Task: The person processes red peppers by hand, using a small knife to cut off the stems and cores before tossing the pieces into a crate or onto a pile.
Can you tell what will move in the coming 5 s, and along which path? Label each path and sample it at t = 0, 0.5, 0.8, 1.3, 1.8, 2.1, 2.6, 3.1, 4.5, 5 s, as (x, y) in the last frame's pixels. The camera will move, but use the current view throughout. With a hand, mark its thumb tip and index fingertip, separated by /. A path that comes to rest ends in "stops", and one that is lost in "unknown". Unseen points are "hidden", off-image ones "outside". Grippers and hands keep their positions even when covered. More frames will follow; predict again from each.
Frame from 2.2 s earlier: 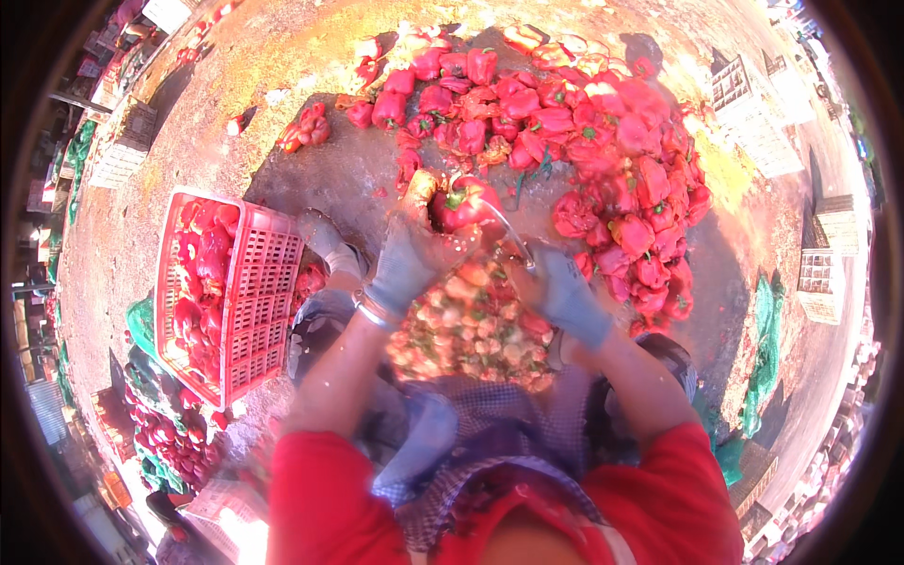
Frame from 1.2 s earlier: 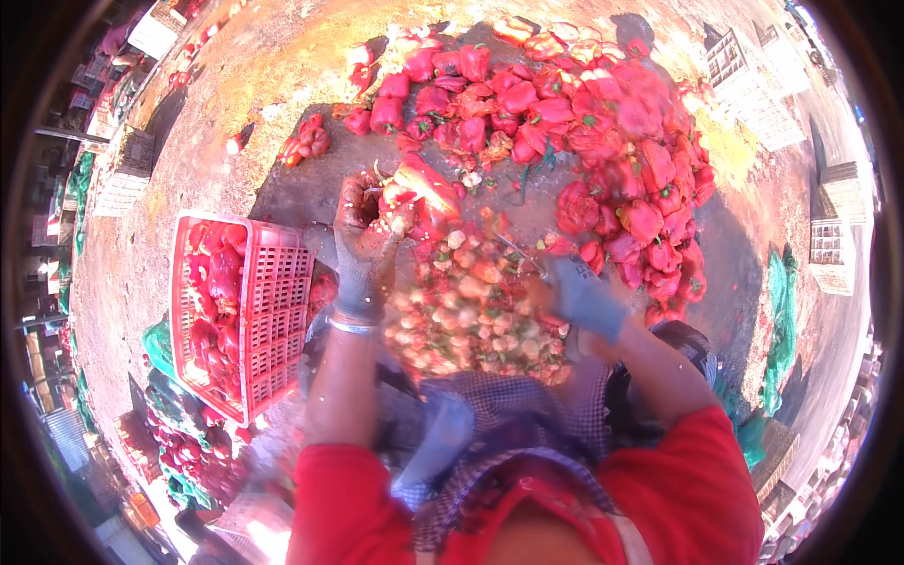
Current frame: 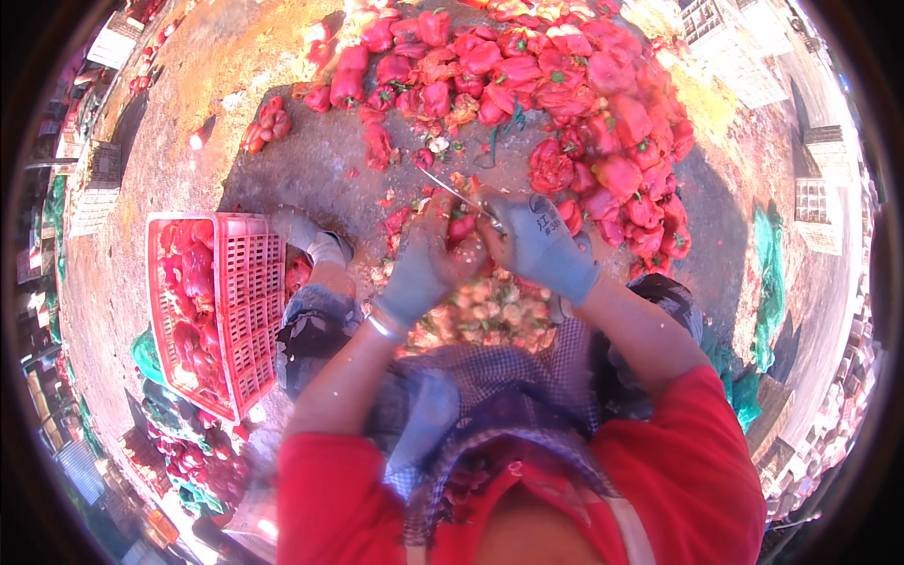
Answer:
small curved knife: (466, 199) (463, 200) (483, 177) (499, 168) (513, 151) (456, 188) (446, 204) (433, 208) (509, 137) (479, 157)
red pepper with green stem: (460, 226) (463, 231) (468, 234) (472, 239) (459, 222) (457, 218) (453, 223) (446, 230) (473, 204) (194, 262)
left hand: (483, 240)/(466, 188) (471, 237)/(460, 186) (470, 226)/(456, 178) (458, 229)/(453, 181) (432, 201)/(434, 162) (435, 215)/(421, 176) (468, 236)/(450, 185) (449, 247)/(445, 207) (479, 239)/(452, 200) (211, 243)/(176, 244)
right hand: (485, 227)/(480, 199) (485, 226)/(477, 198) (484, 216)/(487, 188) (485, 211)/(489, 187) (483, 210)/(482, 181) (474, 229)/(476, 180) (481, 234)/(462, 203) (469, 243)/(460, 219) (497, 202)/(497, 182) (462, 207)/(458, 187)

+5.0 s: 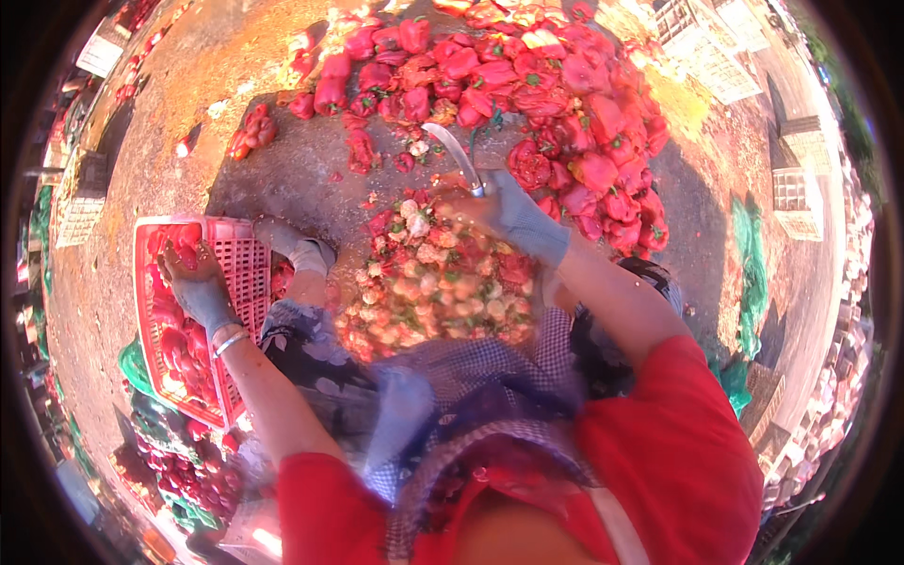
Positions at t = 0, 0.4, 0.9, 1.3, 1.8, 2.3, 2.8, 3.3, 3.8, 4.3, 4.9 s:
small curved knife: (459, 155) (685, 158) (714, 198) (716, 198) (704, 190) (656, 166) (475, 179) (471, 166) (482, 150) (436, 199) (505, 136)
wrinkled red pepper: (528, 164) (528, 164) (528, 164) (528, 164) (539, 179) (500, 160) (447, 193) (423, 220) (429, 219) (428, 228) (431, 213)
left hand: (200, 240)/(167, 241) (456, 193)/(454, 170) (542, 192)/(537, 172) (465, 205)/(463, 187) (545, 191)/(533, 176) (481, 169)/(481, 156) (440, 211)/(441, 187) (380, 207)/(385, 182) (424, 215)/(423, 175) (431, 219)/(417, 185) (429, 210)/(419, 176)
right hand: (444, 201)/(439, 184) (642, 162)/(635, 157) (679, 213)/(665, 208) (679, 213)/(664, 216) (661, 211)/(654, 205) (615, 190)/(610, 183) (476, 216)/(482, 190) (463, 221)/(454, 205) (464, 205)/(453, 176) (453, 227)/(450, 179) (468, 200)/(476, 170)

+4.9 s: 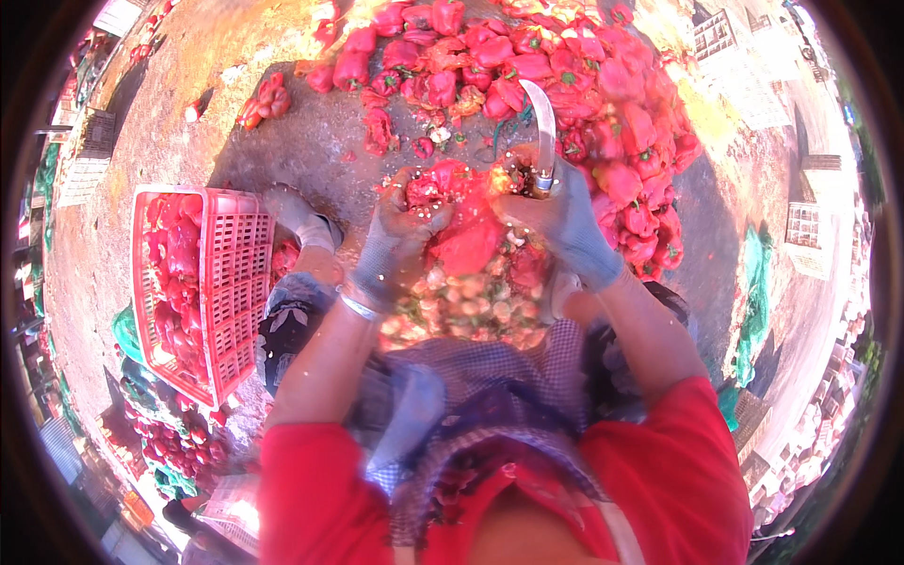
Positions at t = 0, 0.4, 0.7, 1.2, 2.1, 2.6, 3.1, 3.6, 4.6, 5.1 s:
small curved knife: (545, 136) (547, 135) (550, 116) (486, 164) (525, 140) (492, 147) (542, 108) (668, 132) (752, 210) (657, 169)
wrinkled red pepper: (458, 215) (412, 230) (349, 237) (420, 234) (467, 212) (360, 255) (133, 247) hidden hidden hidden
soft red pepper: (547, 156) (547, 156) (547, 156) (547, 156) (547, 156) (547, 156) (547, 156) (547, 156) (541, 168) (520, 173)
left hand: (453, 207)/(444, 167) (456, 216)/(451, 181) (441, 212)/(429, 177) (459, 222)/(446, 178) (414, 219)/(401, 170) (456, 211)/(459, 185) (173, 219)/(184, 194) (358, 143)/(352, 152) (535, 174)/(533, 157) (501, 168)/(494, 141)
right hand: (498, 201)/(508, 168) (495, 200)/(506, 167) (500, 161)/(525, 120) (477, 224)/(481, 161) (502, 191)/(511, 152) (470, 196)/(478, 158) (515, 169)/(516, 144) (613, 160)/(614, 154) (702, 233)/(710, 217) (626, 200)/(631, 177)

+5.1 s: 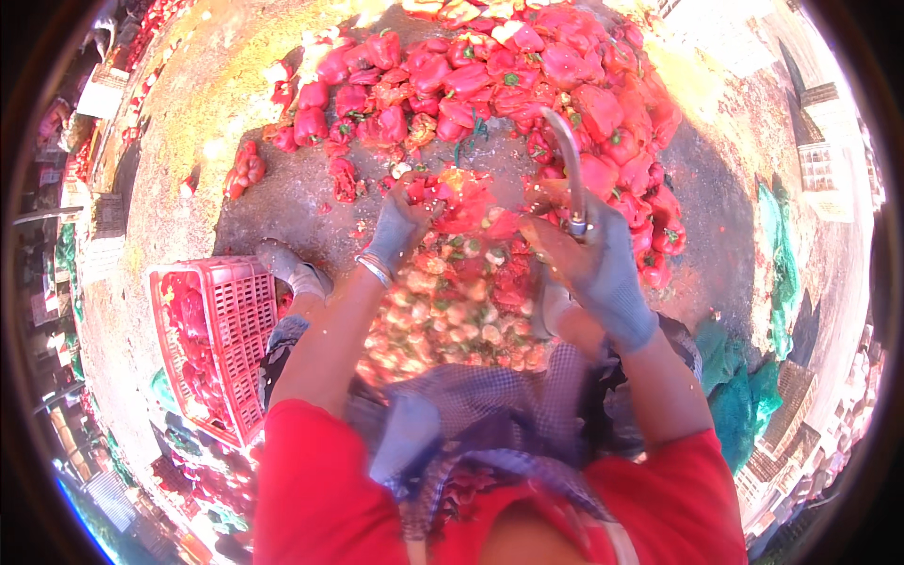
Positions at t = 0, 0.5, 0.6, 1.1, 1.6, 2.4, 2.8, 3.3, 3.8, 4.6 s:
small curved knife: (572, 169) (412, 233) (418, 203) (419, 162) (411, 176) (648, 130) (739, 193) (741, 204) (684, 164) (436, 182)
soft red pepper: (460, 202) (333, 301) (314, 301) (260, 304) (249, 292) hidden hidden hidden hidden hidden
elongated red pepper: (544, 228) (544, 228) (544, 228) (544, 228) (544, 228) (544, 228) (544, 228) (546, 233) (448, 201) (356, 227)
left hand: (440, 202)/(430, 175) (411, 268)/(399, 236) (401, 268)/(390, 236) (354, 256)/(350, 235) (312, 231)/(313, 221) (378, 217)/(379, 209) (517, 234)/(513, 216) (541, 227)/(538, 215) (435, 200)/(428, 183) (340, 238)/(340, 219)
right hand: (533, 219)/(544, 187) (428, 271)/(426, 219) (422, 255)/(421, 207) (400, 213)/(411, 179) (411, 241)/(412, 212) (588, 170)/(587, 163) (676, 218)/(671, 198) (673, 227)/(673, 215) (623, 197)/(615, 181) (419, 236)/(439, 209)

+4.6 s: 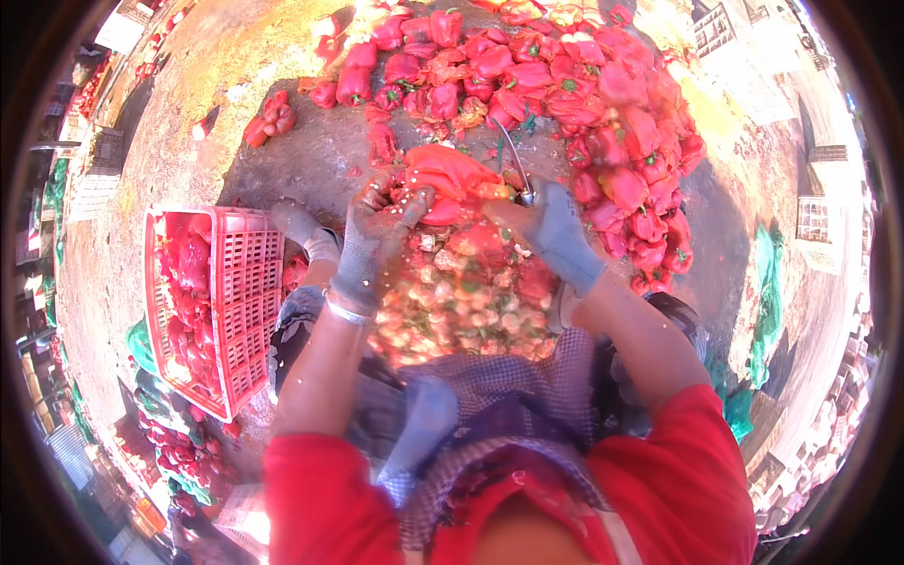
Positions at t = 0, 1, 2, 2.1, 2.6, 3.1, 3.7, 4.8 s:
small curved knife: (516, 160) (556, 134) (784, 217) (787, 238) (789, 252) (772, 226) (535, 212) (497, 246)
elongated red pepper: (448, 182) (332, 170) hidden hidden hidden hidden hidden hidden
large red-orange pepper: (624, 188) (624, 188) (624, 188) (624, 188) (625, 192) (576, 189) (496, 185) (404, 145)
left hand: (421, 192)/(422, 172) (323, 168)/(316, 158) (462, 176)/(458, 168) (526, 196)/(526, 176) (620, 201)/(632, 182) (579, 197)/(566, 170) (506, 215)/(476, 156) (409, 166)/(402, 134)
right hand: (492, 207)/(508, 186) (526, 183)/(529, 159) (743, 202)/(739, 196) (756, 230)/(755, 218) (754, 248)/(747, 236) (731, 228)/(726, 217) (531, 260)/(533, 243) (508, 269)/(514, 257)

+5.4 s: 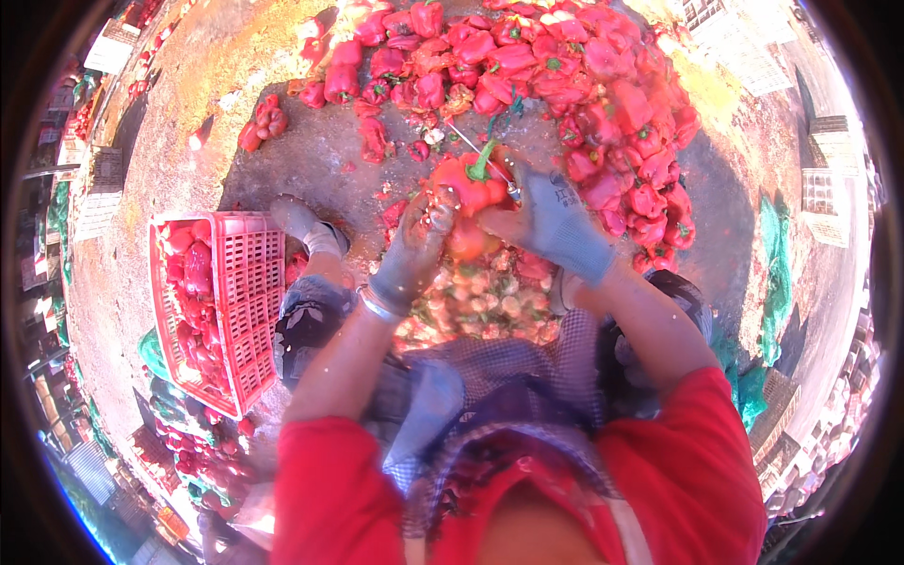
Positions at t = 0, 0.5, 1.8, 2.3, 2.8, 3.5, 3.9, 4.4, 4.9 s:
small curved knife: (487, 161) (489, 161) (487, 160) (472, 166) (516, 116) (478, 159) (546, 107) (530, 103) (534, 98)
large red-orange pepper: (469, 198) (456, 218) (447, 232) (456, 231) (447, 233) (466, 176) (441, 160) (404, 180) (414, 185)
left hand: (452, 202)/(473, 175) (482, 229)/(461, 170) (481, 228)/(456, 177) (484, 230)/(461, 182) (470, 229)/(447, 191) (445, 211)/(419, 164) (387, 167)/(426, 136) (434, 189)/(419, 143) (429, 195)/(421, 160)
right hand: (483, 218)/(497, 151) (494, 216)/(498, 172) (494, 215)/(502, 175) (497, 191)/(497, 155) (488, 168)/(491, 158) (470, 197)/(474, 165) (500, 162)/(492, 148) (485, 159)/(488, 146) (486, 164)/(489, 146)

